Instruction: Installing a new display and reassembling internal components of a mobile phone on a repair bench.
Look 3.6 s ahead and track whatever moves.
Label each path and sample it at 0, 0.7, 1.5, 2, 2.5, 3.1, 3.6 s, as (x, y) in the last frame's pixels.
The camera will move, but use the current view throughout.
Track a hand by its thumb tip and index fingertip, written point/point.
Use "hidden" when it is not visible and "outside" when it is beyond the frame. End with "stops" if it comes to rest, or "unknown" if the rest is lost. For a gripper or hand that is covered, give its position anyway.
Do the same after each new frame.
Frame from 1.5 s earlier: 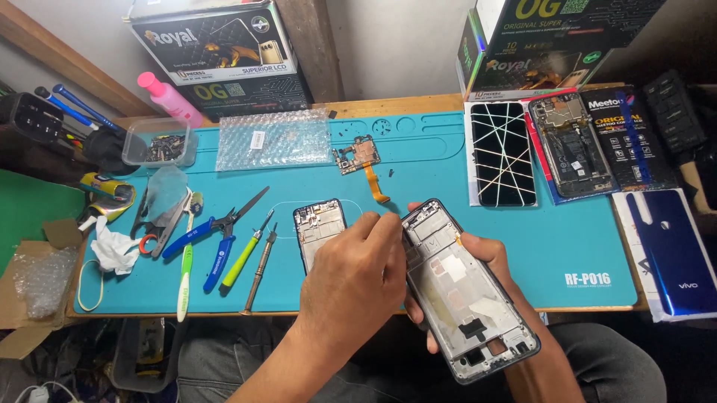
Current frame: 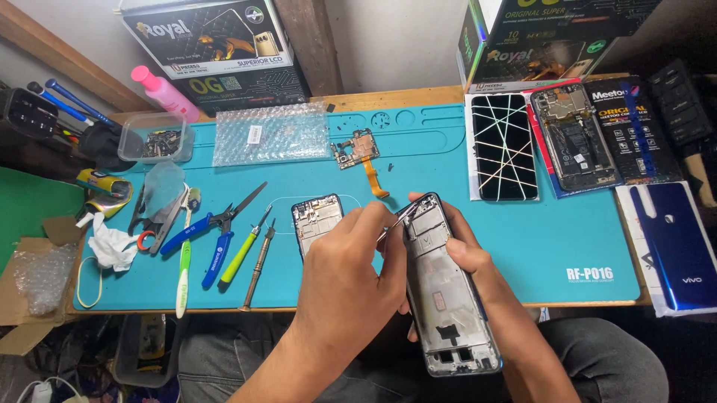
phone display frame with silver metal back: (446, 285) (445, 290) (444, 285) (434, 281) (448, 282) (443, 278) (460, 282)
metal tweezers: (398, 221) (395, 227) (401, 215) (399, 215) (399, 222) (392, 216) (378, 225)
left hand: (397, 229)/(388, 241) (399, 229)/(390, 240) (398, 226)/(392, 234) (400, 224)/(387, 234) (396, 229)/(387, 239) (394, 226)/(380, 239) (389, 224)/(377, 231)
right hand: (442, 239)/(411, 196) (443, 241)/(408, 201) (440, 236)/(412, 198) (436, 237)/(409, 195) (440, 226)/(404, 210) (445, 229)/(409, 199) (454, 230)/(404, 200)

